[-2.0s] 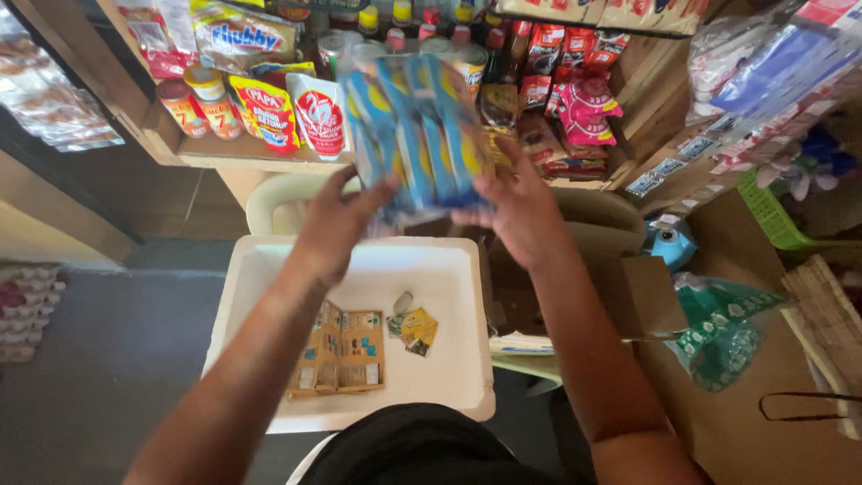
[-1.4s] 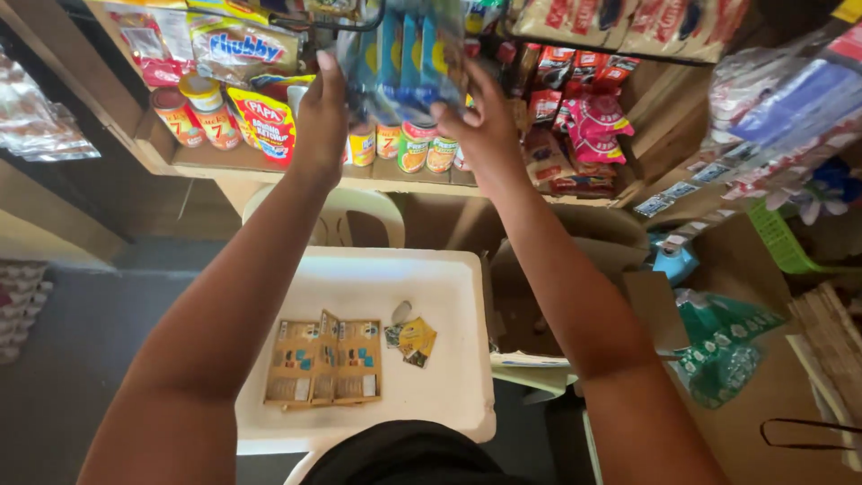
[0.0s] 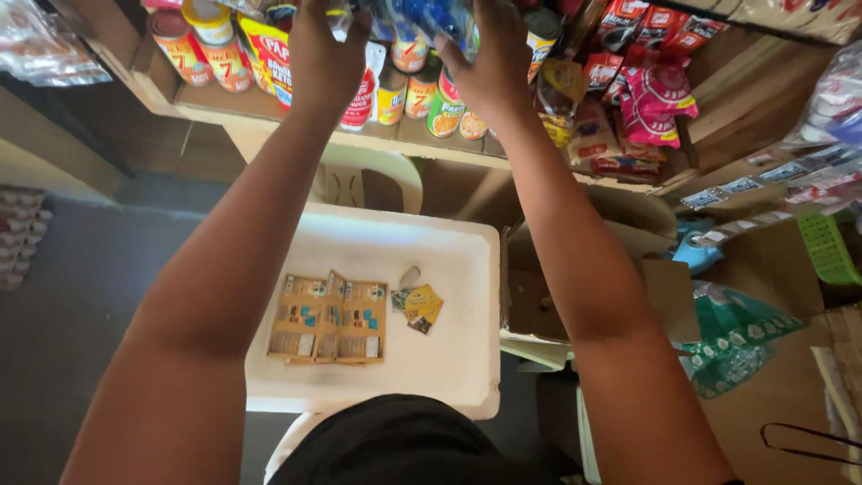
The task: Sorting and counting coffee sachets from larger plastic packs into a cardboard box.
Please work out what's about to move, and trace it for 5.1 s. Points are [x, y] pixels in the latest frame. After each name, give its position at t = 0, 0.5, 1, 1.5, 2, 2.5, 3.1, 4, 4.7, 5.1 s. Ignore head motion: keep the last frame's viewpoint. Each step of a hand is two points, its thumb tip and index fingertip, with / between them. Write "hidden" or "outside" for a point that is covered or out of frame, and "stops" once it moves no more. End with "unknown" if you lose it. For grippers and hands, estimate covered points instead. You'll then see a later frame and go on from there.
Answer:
clear pack of blue and yellow snacks: [411, 16] hidden hidden hidden hidden hidden hidden hidden outside outside
bunch of small yellow and green sachets: [419, 306] [419, 306] [423, 219] [427, 223] [447, 226] [458, 276] [448, 280] [491, 273] [585, 114] [567, 73]
left hand: [362, 16]/outside [384, 60]/[369, 57] [403, 228]/[394, 204] [406, 247]/[402, 214] [420, 233]/[396, 233] [463, 262]/[465, 196] [480, 269]/[470, 237] [469, 249]/[477, 235] [549, 136]/[544, 115] [536, 100]/[537, 97]
right hand: [443, 36]/outside [459, 90]/[459, 72] [436, 208]/[454, 200] [431, 229]/[456, 214] [451, 238]/[455, 220] [458, 293]/[456, 251] [479, 280]/[458, 258] [494, 279]/[486, 257] [583, 118]/[571, 120] [564, 75]/[558, 81]

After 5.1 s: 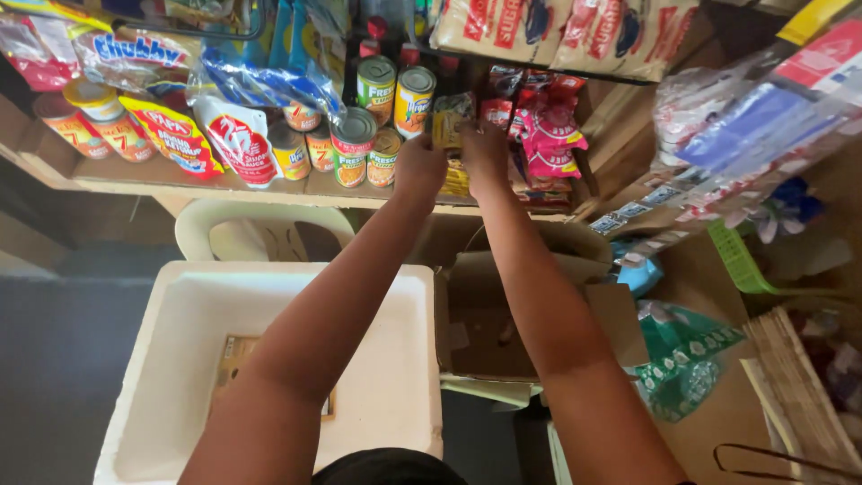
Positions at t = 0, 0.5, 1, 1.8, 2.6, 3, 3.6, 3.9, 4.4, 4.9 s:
strip of gold coffee sachets: [240, 364] [240, 364] [240, 364] [256, 324] [264, 419] [255, 394] outside [149, 398] [195, 437] [243, 439]
left hand: [441, 148]/[444, 144] [419, 155]/[415, 142] [265, 234]/[266, 238] [332, 339]/[333, 339] [293, 341]/[320, 330] [303, 454]/[290, 329] [200, 360]/[228, 340] [121, 386]/[149, 350] [225, 324]/[235, 315] [253, 374]/[273, 389]
right hand: [465, 122]/[463, 127] [464, 112]/[470, 120] [405, 199]/[405, 185] [336, 322]/[345, 312] [351, 376]/[340, 344] [362, 301]/[349, 285] [382, 336]/[380, 297] [370, 354]/[368, 336] [384, 336]/[389, 329] [347, 312]/[350, 310]

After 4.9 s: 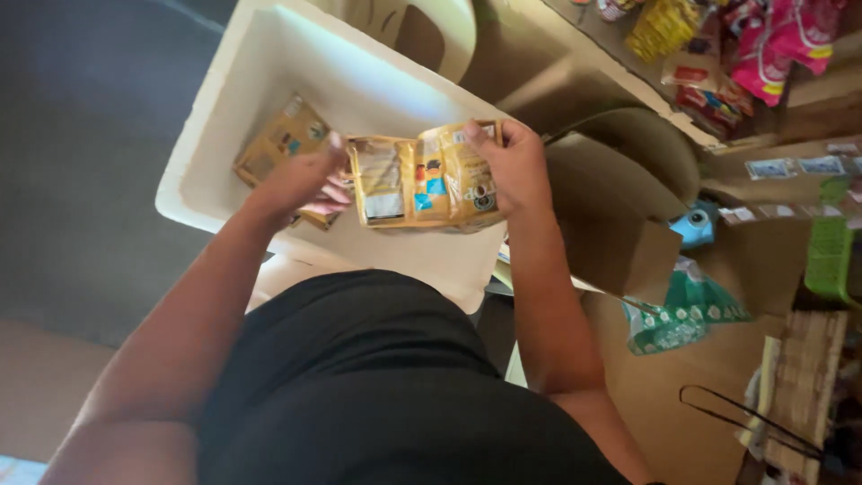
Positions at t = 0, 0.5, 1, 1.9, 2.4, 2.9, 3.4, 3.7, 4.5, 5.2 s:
strip of gold coffee sachets: [418, 178] [405, 138] [427, 220] [409, 206] [437, 216] [416, 129] [395, 111] [387, 127] [397, 143] [393, 150]
left hand: [335, 144]/[330, 173] [349, 128]/[355, 107] [473, 215]/[505, 136] [435, 187]/[457, 143] [417, 209]/[429, 161] [395, 66]/[408, 34] [352, 50]/[359, 48] [340, 47]/[335, 50] [355, 63]/[341, 75] [365, 70]/[347, 84]
right hand: [469, 130]/[467, 131] [490, 150]/[479, 127] [474, 208]/[481, 190] [491, 206]/[485, 183] [506, 202]/[494, 186] [477, 143]/[453, 121] [470, 174]/[429, 156] [488, 197]/[467, 175] [515, 220]/[519, 200] [524, 226]/[531, 207]

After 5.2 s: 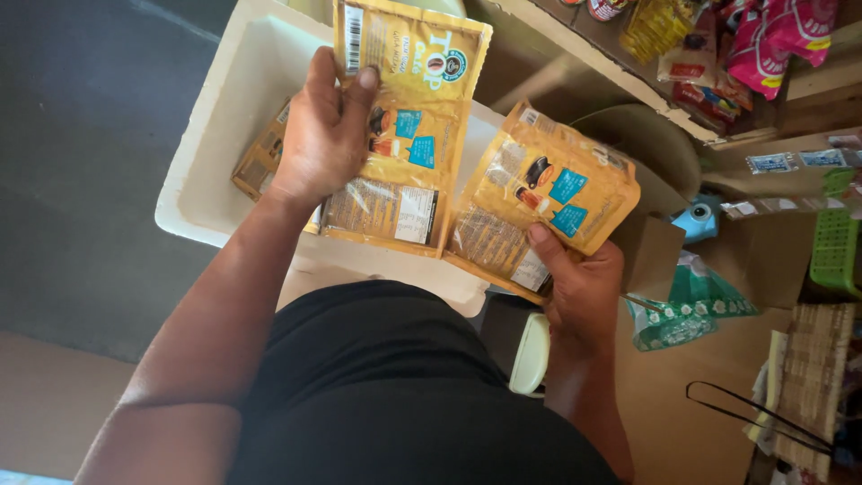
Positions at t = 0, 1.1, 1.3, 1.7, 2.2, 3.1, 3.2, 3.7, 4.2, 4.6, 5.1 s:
strip of gold coffee sachets: [401, 155] [405, 157] [405, 157] [406, 153] [404, 147] [406, 198] [408, 207] [423, 221] stops
left hand: [370, 72]/[351, 87] [375, 78]/[358, 87] [374, 77]/[358, 86] [370, 76]/[352, 87] [401, 131]/[336, 73] [426, 163]/[415, 163] [437, 166]/[426, 170] [429, 198]/[429, 197] [428, 191]/[430, 192] [428, 186]/[434, 185] [436, 217]/[427, 194]
right hand: [537, 229]/[544, 209] [536, 234]/[545, 211] [536, 234]/[545, 210] [538, 235]/[548, 211] [535, 182]/[540, 163] [543, 177]/[524, 177] [522, 184]/[542, 152] [447, 198]/[454, 185] [444, 197]/[448, 189] [438, 193]/[444, 185] [442, 211]/[443, 191]

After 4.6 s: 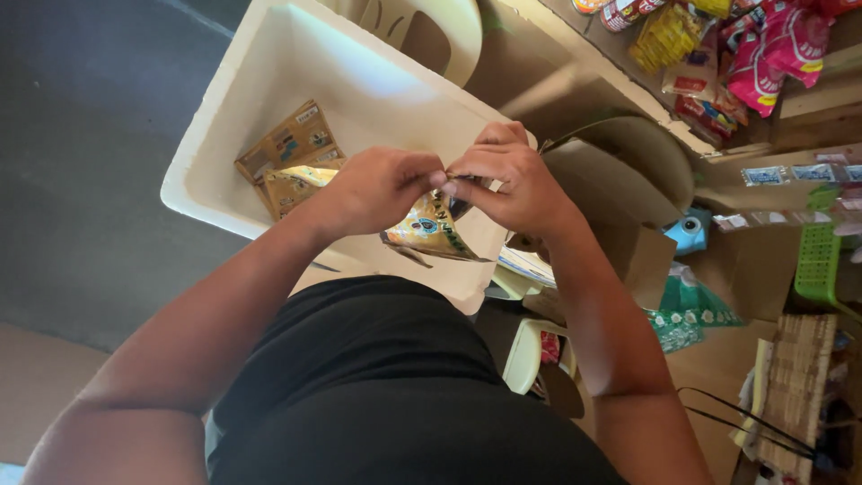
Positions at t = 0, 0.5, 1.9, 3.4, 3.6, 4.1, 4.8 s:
strip of gold coffee sachets: [424, 222] [424, 220] [421, 220] [425, 225] [426, 223] [432, 226] [409, 204]
left hand: [434, 182]/[440, 181] [440, 213]/[432, 190] [436, 206]/[429, 205] [446, 221]/[441, 215] [443, 218]/[435, 208] [439, 217]/[416, 206] [418, 180]/[409, 173]
right hand: [444, 189]/[450, 182] [446, 207]/[449, 188] [445, 207]/[455, 191] [452, 208]/[451, 200] [453, 208]/[451, 199] [449, 217]/[457, 205] [466, 190]/[466, 184]

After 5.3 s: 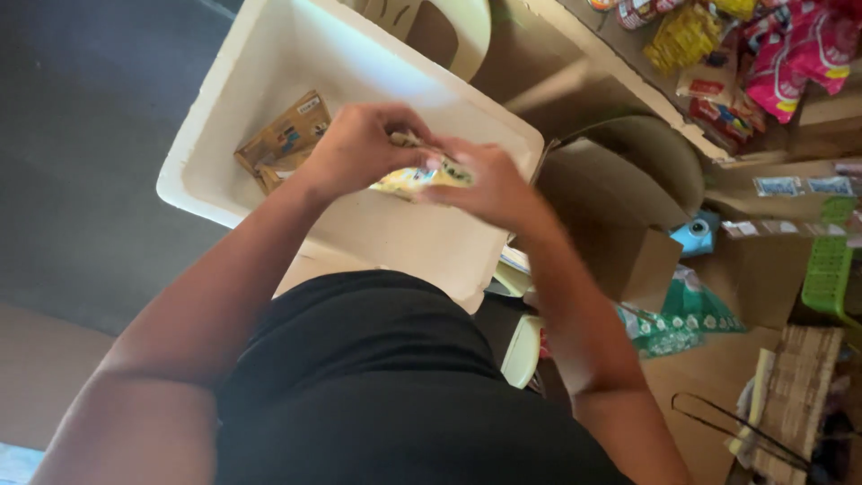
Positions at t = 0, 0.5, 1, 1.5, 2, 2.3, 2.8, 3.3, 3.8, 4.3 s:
strip of gold coffee sachets: [420, 175] [453, 152] [474, 194] [463, 229] [475, 237] [469, 233] [458, 225] stops
left hand: [429, 162]/[422, 142] [404, 145]/[402, 140] [466, 122]/[444, 133] [487, 175]/[478, 166] [477, 192]/[472, 185] [473, 188]/[474, 183] [471, 170]/[472, 169] [475, 209]/[464, 171] [476, 203]/[475, 192] [478, 204]/[480, 192]
right hand: [431, 178]/[433, 142] [509, 140]/[508, 125] [545, 144]/[536, 119] [492, 194]/[489, 143] [488, 206]/[499, 194] [485, 199]/[498, 189] [479, 184]/[488, 172] [482, 193]/[485, 162] [487, 196]/[496, 184] [484, 192]/[494, 184]

